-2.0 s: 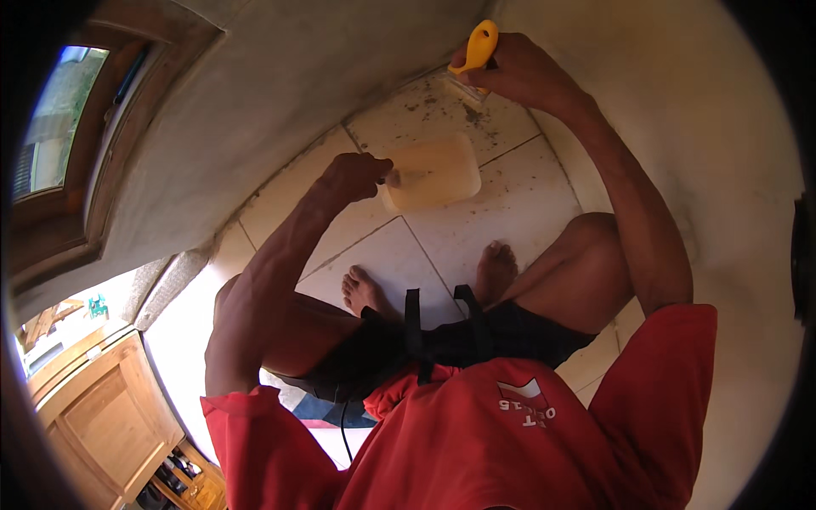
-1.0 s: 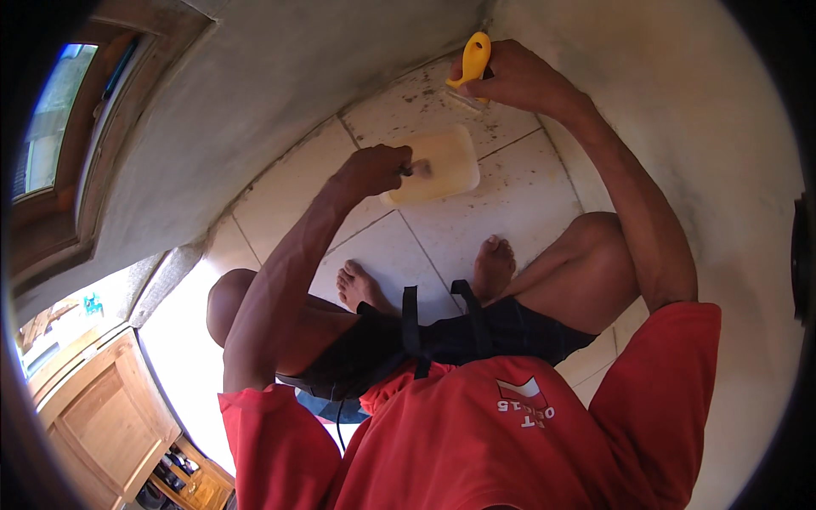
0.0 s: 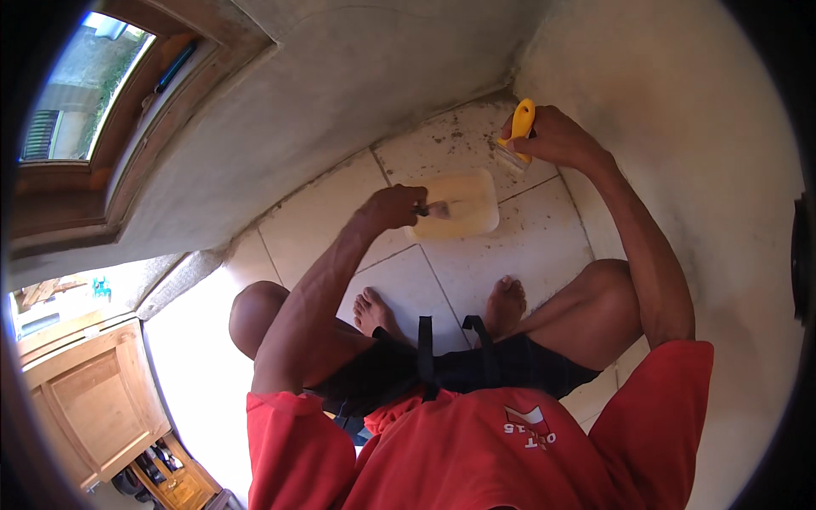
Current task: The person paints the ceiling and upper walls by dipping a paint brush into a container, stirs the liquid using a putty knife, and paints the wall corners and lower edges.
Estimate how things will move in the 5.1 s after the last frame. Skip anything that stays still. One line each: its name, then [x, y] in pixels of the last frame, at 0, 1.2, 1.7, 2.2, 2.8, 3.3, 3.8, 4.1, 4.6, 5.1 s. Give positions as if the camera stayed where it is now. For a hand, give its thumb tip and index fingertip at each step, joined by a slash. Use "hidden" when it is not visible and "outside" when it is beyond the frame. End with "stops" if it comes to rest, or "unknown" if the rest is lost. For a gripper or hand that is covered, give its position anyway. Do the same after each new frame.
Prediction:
yellow-handled paint brush: [518, 135] [512, 138] [509, 138] [509, 137] [508, 138] [473, 191] [479, 180] [491, 202] [499, 214] [501, 220]
black-handled putty knife: [426, 209] [452, 202] [425, 204] [403, 208] [410, 205] [405, 207] [397, 210] stops
left hand: [411, 219]/[419, 206] [438, 214]/[445, 197] [407, 210]/[413, 199] [389, 215]/[393, 206] [391, 212]/[399, 201] [391, 216]/[388, 197] [379, 164]/[366, 132] [360, 218]/[357, 187] [385, 281]/[383, 253] [353, 268]/[349, 245]
right hand: [516, 146]/[512, 138] [513, 149]/[509, 140] [509, 150]/[503, 140] [511, 149]/[505, 139] [508, 149]/[502, 141] [475, 197]/[470, 187] [483, 183]/[478, 175] [495, 206]/[492, 199] [532, 215]/[515, 212] [528, 226]/[516, 219]

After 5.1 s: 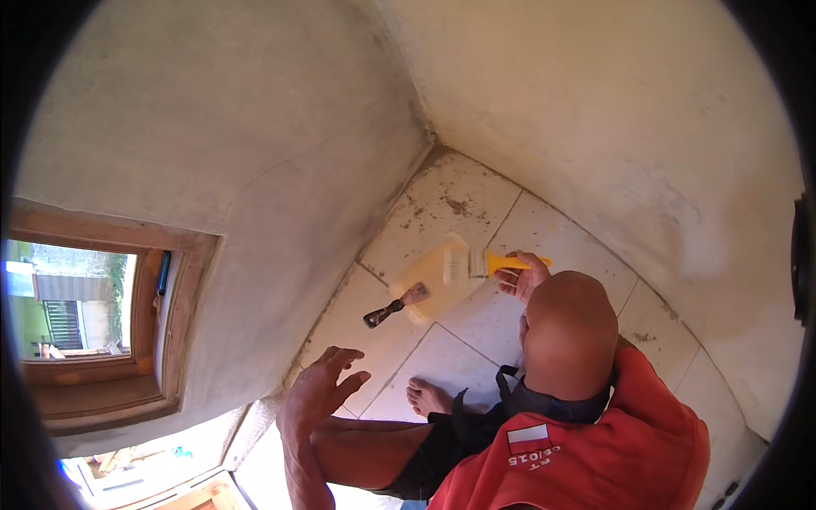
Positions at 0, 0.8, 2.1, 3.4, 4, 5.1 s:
yellow-handled paint brush: [493, 263] [454, 140] [431, 100] [450, 168] [440, 137] [433, 99]
left hand: [367, 376]/[359, 358] [363, 369]/[353, 355] [369, 361]/[356, 346] [371, 361]/[359, 344] stops
right hand: [520, 253]/[507, 253] [471, 142]/[464, 134] [438, 109]/[431, 95] [456, 169]/[453, 163] [456, 136]/[448, 130] [446, 104]/[442, 93]

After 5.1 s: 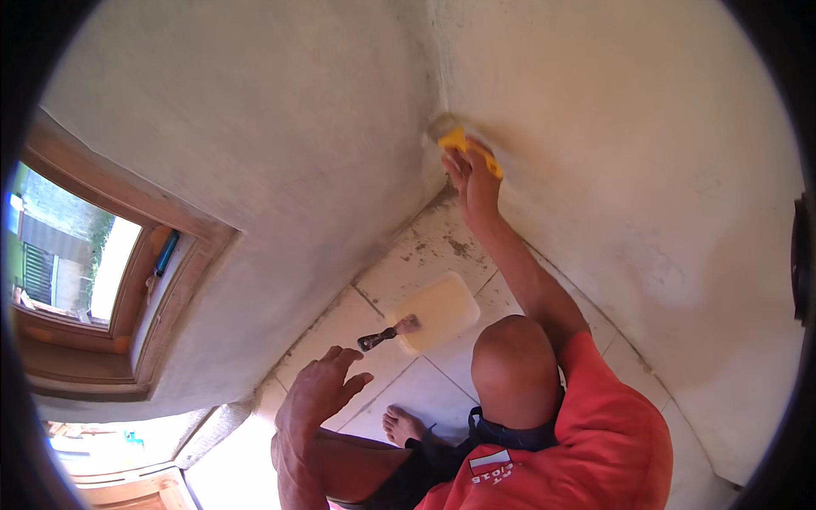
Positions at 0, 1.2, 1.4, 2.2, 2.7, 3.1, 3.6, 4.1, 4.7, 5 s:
yellow-handled paint brush: [460, 143] [471, 133] [459, 118] [480, 207] [462, 186] [462, 179] [482, 60] [460, 94] [459, 271] [458, 296]
right hand: [472, 150]/[469, 139] [483, 136]/[481, 126] [471, 114]/[470, 109] [487, 208]/[486, 201] [467, 191]/[468, 184] [470, 183]/[470, 176] [508, 82]/[505, 63] [477, 90]/[474, 86] [459, 269]/[460, 263] [457, 298]/[457, 293]

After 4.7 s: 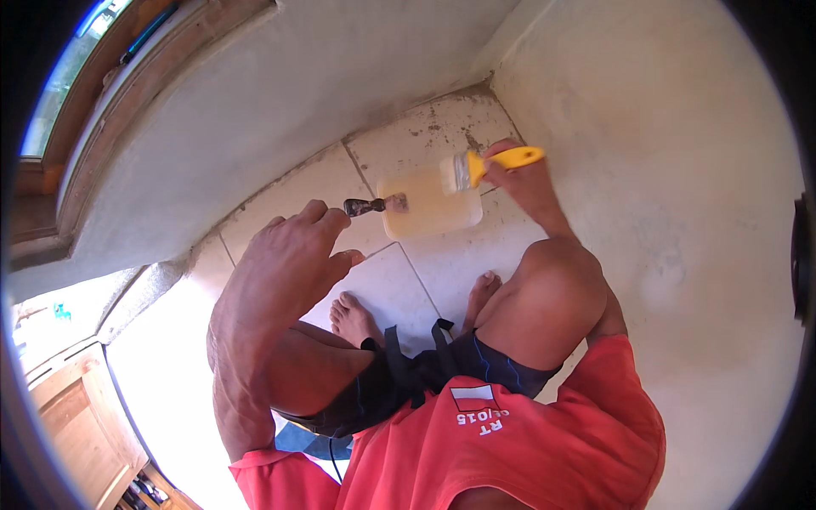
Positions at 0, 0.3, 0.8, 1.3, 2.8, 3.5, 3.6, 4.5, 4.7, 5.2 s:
yellow-handled paint brush: [485, 164] [460, 192] [480, 189] [490, 199] hidden outside outside outside [512, 68] [542, 41]
left hand: [351, 257]/[337, 229] [358, 260]/[342, 229] [365, 258]/[351, 225] [396, 310]/[381, 272] [382, 315]/[376, 282] [376, 309]/[375, 292] [375, 309]/[373, 293] [369, 321]/[369, 281] [378, 316]/[379, 277] [381, 317]/[377, 280]
right hand: [486, 161]/[487, 157] [459, 195]/[460, 189] [482, 193]/[481, 185] [511, 202]/[499, 194] unknown

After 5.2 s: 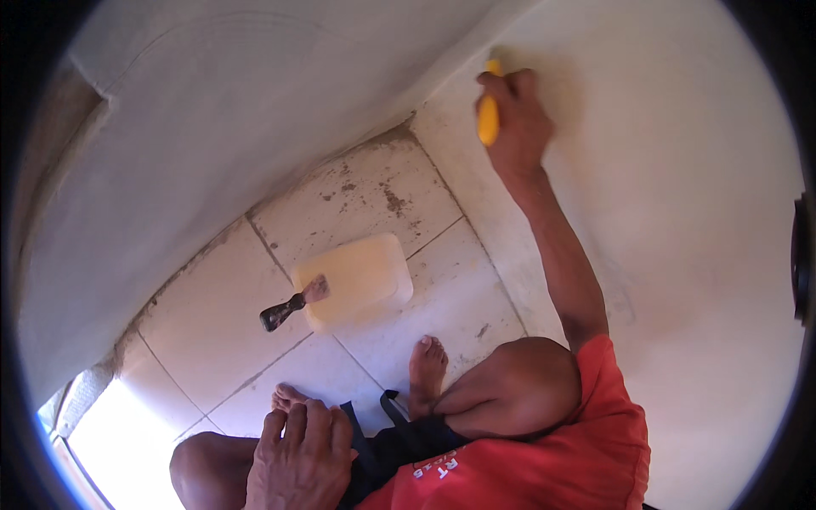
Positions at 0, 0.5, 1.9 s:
yellow-handled paint brush: [491, 93] [407, 145] [475, 115]
left hand: [347, 451]/[332, 419] [347, 456]/[329, 417] [345, 449]/[338, 436]
right hand: [480, 103]/[479, 85] [408, 156]/[404, 148] [476, 115]/[467, 99]

